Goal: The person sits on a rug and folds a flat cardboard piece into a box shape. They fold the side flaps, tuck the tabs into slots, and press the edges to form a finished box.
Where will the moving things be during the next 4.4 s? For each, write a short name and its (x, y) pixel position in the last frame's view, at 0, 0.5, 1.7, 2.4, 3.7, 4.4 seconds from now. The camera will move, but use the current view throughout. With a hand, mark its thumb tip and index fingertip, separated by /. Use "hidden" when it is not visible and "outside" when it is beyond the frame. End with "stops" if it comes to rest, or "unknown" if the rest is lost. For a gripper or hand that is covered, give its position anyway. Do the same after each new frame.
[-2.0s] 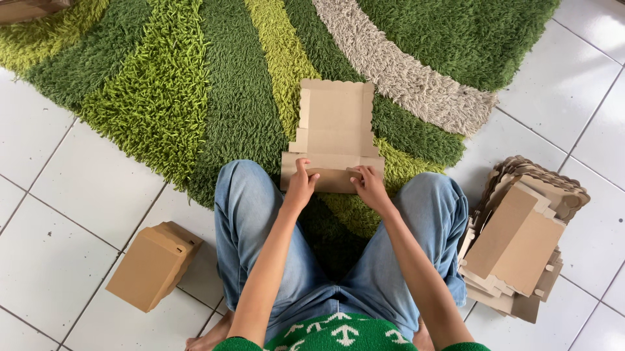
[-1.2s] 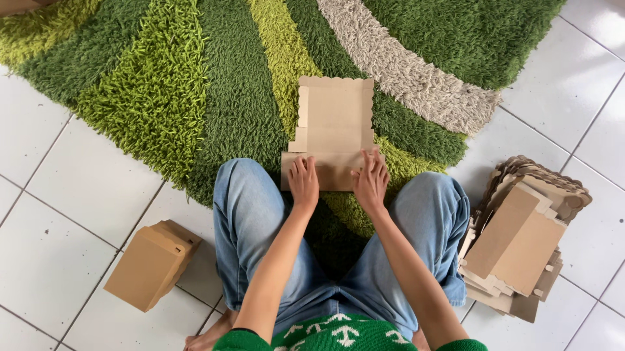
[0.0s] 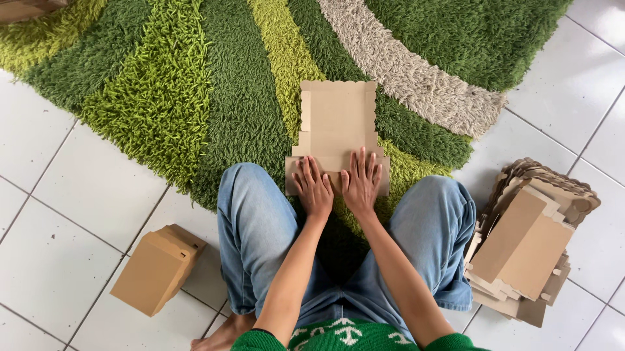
left hand: (325, 173)/(311, 156) (304, 171)/(318, 169) (314, 171)/(303, 160) (306, 198)/(311, 167) (346, 178)/(330, 149) (349, 178)/(330, 149)
right hand: (343, 170)/(352, 150) (383, 170)/(367, 167) (371, 174)/(382, 160) (378, 187)/(384, 166) (356, 173)/(367, 151) (359, 198)/(363, 178)

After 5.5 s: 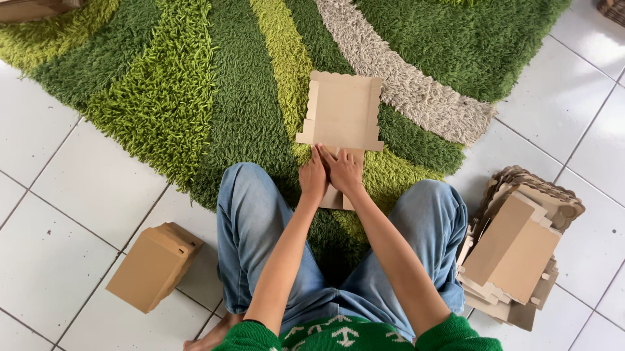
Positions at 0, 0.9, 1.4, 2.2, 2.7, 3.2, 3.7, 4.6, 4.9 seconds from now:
flat brown cardboard box blank with scalloped edges: (340, 139) (340, 142) (339, 151) (337, 160) (337, 158) (336, 158) (336, 159) (336, 160) (334, 164)
left hand: (317, 165)/(312, 147) (324, 191)/(316, 199) (319, 191)/(312, 182) (316, 164)/(309, 152) (328, 175)/(324, 158) (319, 163)/(312, 142) (314, 159)/(312, 143) (312, 159)/(311, 144) (317, 172)/(308, 159)
right hand: (334, 169)/(321, 145) (327, 167)/(321, 147) (328, 180)/(321, 159) (367, 161)/(368, 157) (353, 171)/(360, 157) (358, 160)/(361, 141) (355, 164)/(360, 153) (347, 185)/(358, 170) (346, 186)/(358, 169)

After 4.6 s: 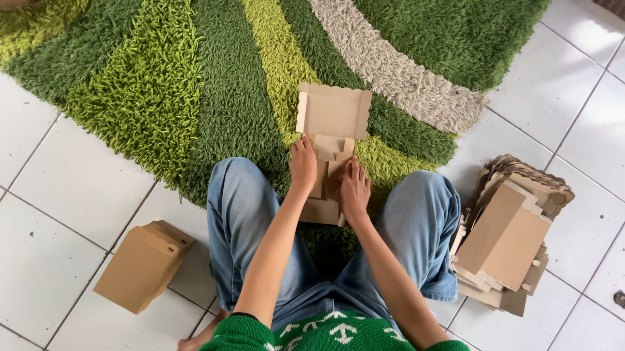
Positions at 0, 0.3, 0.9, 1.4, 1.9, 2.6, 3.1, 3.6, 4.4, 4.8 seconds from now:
flat brown cardboard box blank with scalloped edges: (329, 153) (327, 157) (325, 160) (323, 163) (324, 164) (325, 163) (324, 163) (327, 172) stops
left hand: (304, 152)/(303, 137) (310, 166)/(300, 152) (306, 179)/(300, 183) (297, 137)/(289, 129) (300, 134)/(304, 137) (298, 131)/(298, 116) (300, 128)/(298, 132) (308, 149)/(303, 149) (293, 126)/(286, 114) (307, 129)/(302, 116)
right hand: (340, 178)/(351, 163) (339, 179)/(351, 162) (344, 177)/(351, 163) (356, 138)/(359, 125) (343, 134)/(347, 130) (342, 133)/(346, 108) (342, 132)/(346, 120) (347, 143)/(348, 137) (356, 123)/(364, 110) (341, 123)/(342, 113)

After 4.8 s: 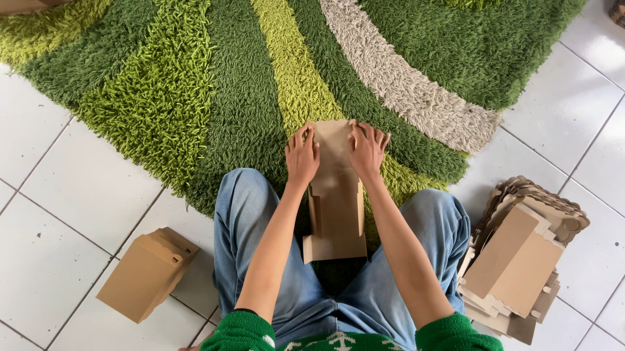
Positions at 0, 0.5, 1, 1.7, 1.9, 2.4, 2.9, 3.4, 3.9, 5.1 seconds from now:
flat brown cardboard box blank with scalloped edges: (335, 189) (334, 188) (333, 190) (337, 190) (338, 195) (338, 201) stops
left hand: (316, 143)/(312, 129) (322, 145)/(312, 127) (311, 138)/(301, 125) (307, 130)/(308, 128) (308, 134)/(310, 131) (305, 143)/(310, 144) (303, 147)/(310, 144) (320, 156)/(321, 144) (331, 161)/(327, 139) (324, 161)/(317, 139)
right hand: (351, 138)/(353, 128) (346, 140)/(352, 124) (357, 131)/(356, 121) (366, 129)/(364, 124) (365, 134)/(362, 126) (370, 140)/(364, 138) (359, 144)/(361, 140) (348, 159)/(357, 142) (333, 156)/(330, 138) (335, 159)/(329, 139)

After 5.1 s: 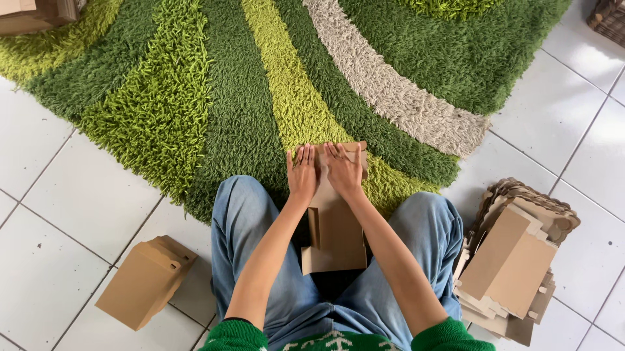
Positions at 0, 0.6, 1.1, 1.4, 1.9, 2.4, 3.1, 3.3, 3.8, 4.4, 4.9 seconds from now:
flat brown cardboard box blank with scalloped edges: (334, 206) (332, 207) (332, 205) (331, 203) (345, 149) (345, 149) (341, 147) (344, 147) (344, 143) (341, 146) (336, 152)
left hand: (320, 166)/(312, 146) (311, 159)/(303, 145) (319, 194)/(294, 183) (311, 200)/(300, 192) (299, 177)/(282, 169) (317, 183)/(296, 169) (304, 174)/(304, 179) (308, 172)/(306, 180) (298, 173)/(297, 174) (304, 183)/(299, 176) (311, 208)/(303, 184)
right hand: (330, 164)/(324, 145) (356, 157)/(355, 142) (360, 201)/(366, 190) (358, 214)/(363, 196) (378, 175)/(394, 159) (347, 201)/(363, 177) (335, 202)/(356, 178) (329, 209)/(346, 187) (344, 204)/(336, 190) (358, 196)/(352, 178) (364, 190)/(366, 174)

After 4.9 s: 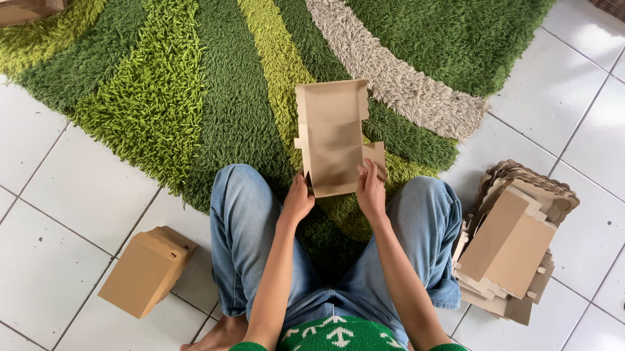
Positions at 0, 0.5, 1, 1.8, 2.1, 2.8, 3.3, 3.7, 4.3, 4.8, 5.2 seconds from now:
left hand: (310, 195)/(301, 172) (317, 185)/(306, 173) (304, 179)/(307, 185) (304, 180)/(308, 183) (312, 181)/(314, 185) (316, 182)/(319, 183) stops
right hand: (362, 176)/(364, 160) (334, 188)/(338, 174) (322, 178)/(324, 183) (329, 178)/(327, 184) (325, 180)/(324, 186) (326, 182)/(325, 183) (322, 180)/(323, 178) (323, 178)/(323, 179) (321, 182)/(321, 178) (321, 177)/(321, 181) (324, 181)/(328, 182)

